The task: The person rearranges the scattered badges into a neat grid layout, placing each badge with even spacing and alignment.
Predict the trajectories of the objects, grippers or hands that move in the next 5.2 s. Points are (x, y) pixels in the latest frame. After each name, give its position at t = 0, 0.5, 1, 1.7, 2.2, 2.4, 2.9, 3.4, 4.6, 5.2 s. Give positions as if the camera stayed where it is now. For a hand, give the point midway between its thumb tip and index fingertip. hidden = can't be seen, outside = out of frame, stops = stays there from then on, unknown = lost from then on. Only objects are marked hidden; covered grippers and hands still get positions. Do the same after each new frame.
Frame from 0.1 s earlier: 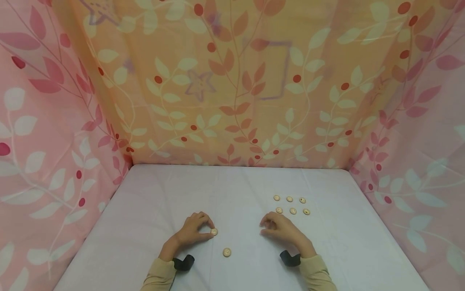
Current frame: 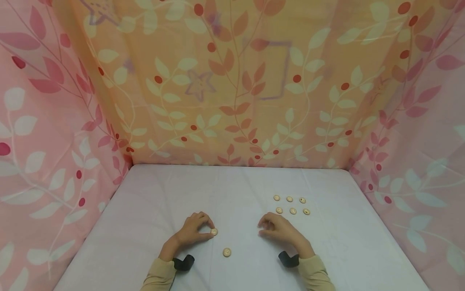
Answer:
round cream badge: (227, 252) (227, 252) (227, 252) (227, 252) (227, 252) (227, 253) (227, 252) (230, 250) (247, 241) (258, 235)
right hand: (259, 231) (249, 237) (235, 246) (227, 256) (227, 256) (226, 256) (227, 254) (230, 252) (247, 244) (259, 238)

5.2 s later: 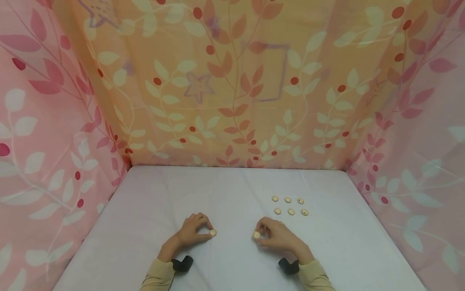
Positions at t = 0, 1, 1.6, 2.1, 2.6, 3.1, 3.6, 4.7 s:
round cream badge: (256, 235) (275, 231) (287, 228) (299, 228) (307, 226) stops
round cream badge: (213, 233) (213, 233) (213, 233) (213, 233) (213, 233) (213, 233) (214, 231) (229, 229)
left hand: (210, 235) (210, 235) (211, 235) (210, 234) (211, 235) (211, 235) (211, 235) (228, 231)
right hand: (258, 239) (275, 235) (288, 231) (300, 230) (309, 229) stops

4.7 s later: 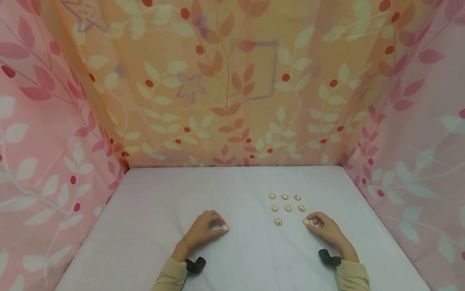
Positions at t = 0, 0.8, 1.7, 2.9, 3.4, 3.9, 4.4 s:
round cream badge: (225, 228) (243, 226) (268, 225) (290, 223) stops
left hand: (224, 230) (243, 228) (267, 227) (290, 224) (292, 223) (292, 222) (284, 216)

